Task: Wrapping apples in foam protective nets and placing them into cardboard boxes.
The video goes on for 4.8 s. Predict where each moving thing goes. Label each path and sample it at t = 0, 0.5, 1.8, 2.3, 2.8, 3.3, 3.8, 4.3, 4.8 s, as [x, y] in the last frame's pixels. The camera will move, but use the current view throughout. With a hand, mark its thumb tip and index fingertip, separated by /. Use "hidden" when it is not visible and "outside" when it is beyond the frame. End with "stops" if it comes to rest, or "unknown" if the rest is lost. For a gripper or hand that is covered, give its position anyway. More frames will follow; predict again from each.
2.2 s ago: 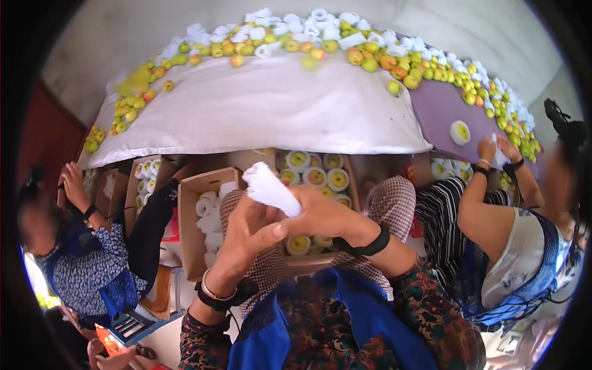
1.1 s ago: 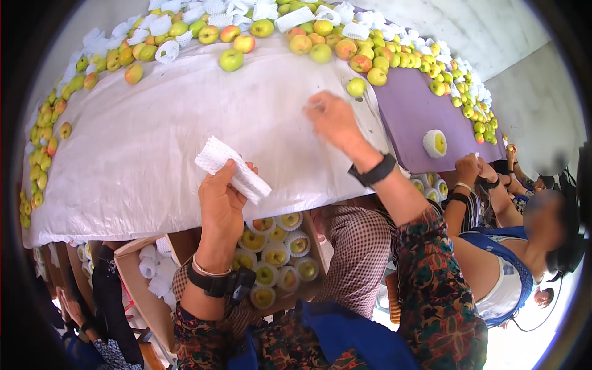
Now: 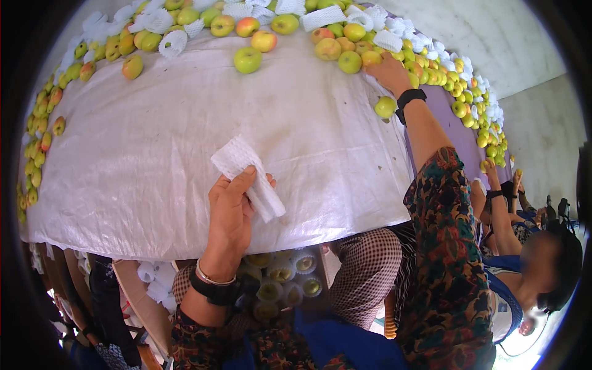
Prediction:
white foam net sleeve: [248, 178] [252, 178] [247, 173] [250, 173] [248, 172] [250, 168] [255, 168] [226, 195] [228, 245]
yellow-green apple: hidden hidden hidden hidden hidden [280, 26] [293, 32] [300, 60] [360, 301]
red-streaked yellow apple: [372, 60] [369, 61] [292, 136] [263, 136] stops
yellow apple with red blush: hidden hidden [314, 148] [319, 161] stops
left hand: [250, 167]/[257, 165] [253, 168]/[260, 166] [248, 164]/[253, 161] [251, 163]/[257, 157] [250, 163]/[257, 158] [254, 159]/[261, 154] [257, 160]/[263, 154] [223, 183]/[230, 173] [232, 249]/[218, 233]
right hand: [367, 69]/[384, 58] [363, 77]/[376, 53] [302, 157]/[305, 117] [340, 94]/[344, 84] [320, 49]/[329, 37] [294, 29]/[288, 14] [295, 38]/[299, 22] [323, 42]/[294, 49] [392, 311]/[351, 273]

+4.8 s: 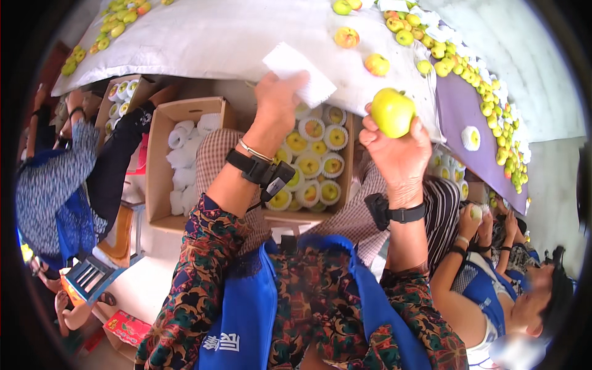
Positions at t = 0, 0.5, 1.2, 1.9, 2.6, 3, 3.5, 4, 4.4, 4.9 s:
white foam net sleeve: [300, 74] [290, 133] [310, 148] [316, 162] [315, 156] [315, 158] [328, 167] [326, 174] [331, 165] [330, 174]
yellow-green apple: [393, 112] [341, 167] [344, 180] [343, 194] [331, 187] [324, 179] [331, 176] [323, 182] [330, 170] [327, 179]
left hand: [304, 73]/[297, 65] [293, 138]/[288, 126] [300, 146]/[260, 113] [310, 172]/[309, 150] [305, 164]/[304, 154] [306, 167]/[309, 158] [309, 170]/[311, 161] [307, 171]/[310, 163] [315, 174]/[311, 155] [325, 188]/[319, 155]
right hand: [419, 119]/[389, 92] [354, 181]/[333, 144] [359, 199]/[343, 157] [359, 208]/[341, 170] [338, 195]/[328, 170] [316, 197]/[339, 147] [321, 187]/[334, 153] [315, 196]/[332, 160] [324, 184]/[343, 154] [346, 169]/[344, 157]

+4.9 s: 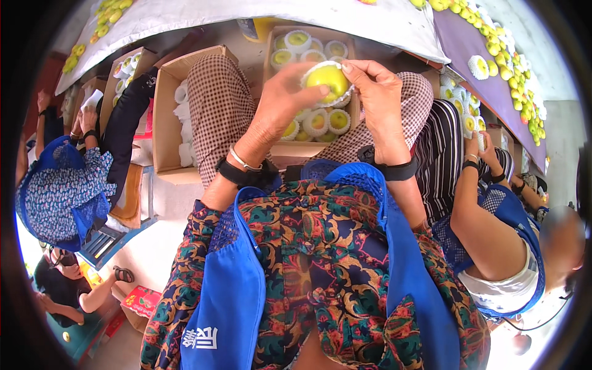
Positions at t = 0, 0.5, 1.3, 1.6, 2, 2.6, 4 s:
white foam net sleeve: [328, 78] [324, 68] [326, 62] [298, 53] [295, 61] [315, 75] [307, 86]
yellow-green apple: [327, 84] [324, 75] [326, 70] [300, 65] [292, 75] [309, 86] [306, 88]
left hand: [324, 88]/[316, 65] [319, 79]/[312, 61] [282, 55]/[299, 55] [270, 47]/[298, 39] [316, 91]/[292, 49] [329, 119]/[310, 58] [330, 114]/[324, 86]
right hand: [343, 69]/[341, 62] [331, 82]/[336, 63] [329, 79]/[344, 56] [316, 88]/[328, 61] [332, 85]/[344, 46] [329, 82]/[336, 50] [327, 84]/[319, 73]

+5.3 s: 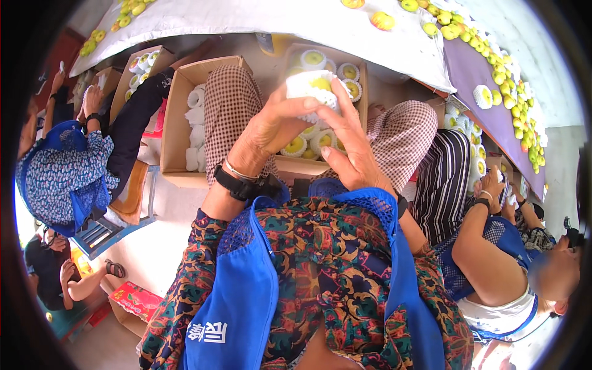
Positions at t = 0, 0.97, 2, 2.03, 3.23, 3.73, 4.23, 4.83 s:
white foam net sleeve: [312, 92] [329, 136] [323, 137] [321, 138] [319, 124] [318, 113] [320, 99] [317, 112]
yellow-green apple: [314, 92] [337, 136] [324, 135] [321, 135] [316, 124] [308, 110] [321, 99] [317, 112]
left hand: [314, 102]/[329, 78] [325, 160]/[349, 110] [310, 168]/[325, 79] [308, 168]/[324, 78] [300, 164]/[304, 61] [301, 156]/[306, 66] [318, 144]/[299, 57] [325, 166]/[317, 77]
right hand: [330, 152]/[316, 105] [343, 129]/[341, 105] [366, 93]/[348, 103] [370, 89]/[347, 103] [359, 98]/[345, 98] [365, 109]/[348, 91] [351, 90]/[322, 80] [336, 95]/[316, 93]

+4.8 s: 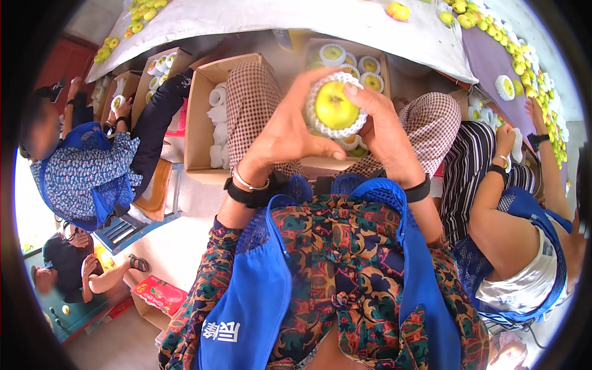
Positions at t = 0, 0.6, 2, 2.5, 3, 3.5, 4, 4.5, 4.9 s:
white foam net sleeve: [337, 105] [332, 104] [348, 112] [340, 110] [326, 120] [370, 66] [373, 95] [386, 95] [370, 62]
yellow-green apple: [337, 105] [331, 105] [349, 109] [340, 108] [327, 120] [375, 67] [377, 93] [391, 94] [373, 61]
left hand: [347, 160]/[334, 69] [350, 134]/[322, 65] [356, 145]/[334, 79] [350, 131]/[326, 78] [331, 150]/[311, 75] [296, 75]/[257, 38] [249, 61]/[244, 50] [251, 64]/[251, 52] [257, 65]/[256, 52]
right hand: [354, 87]/[335, 86] [367, 74]/[339, 77] [358, 78]/[336, 82] [353, 78]/[327, 79] [325, 136]/[328, 91] [378, 61]/[369, 53] [365, 100]/[376, 81] [378, 95]/[392, 82] [361, 64]/[381, 53]

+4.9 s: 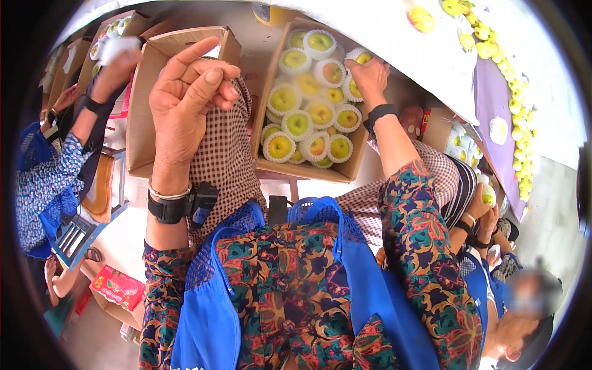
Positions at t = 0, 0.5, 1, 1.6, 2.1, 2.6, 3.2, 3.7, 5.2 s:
white foam net sleeve: [359, 59] [349, 51] hidden hidden hidden hidden hidden hidden hidden
yellow-green apple: [363, 59] [350, 51] hidden hidden hidden hidden hidden hidden hidden
white foam net sleeve: hidden hidden hidden hidden hidden hidden [173, 123] [171, 115] [244, 152]
left hand: [212, 69]/[214, 42] [215, 80]/[219, 49] [215, 88]/[213, 56] [216, 83]/[215, 58] [151, 131]/[150, 125] [178, 148]/[181, 139] [175, 114]/[175, 115] [132, 127]/[144, 120] [141, 135]/[128, 104]
right hand: [347, 60]/[375, 51] [336, 56]/[354, 43] [335, 56]/[351, 39] [346, 93]/[352, 79] [350, 130]/[356, 110] [319, 160]/[327, 139] [324, 152]/[331, 132] [200, 167]/[197, 150] [260, 164]/[245, 147]

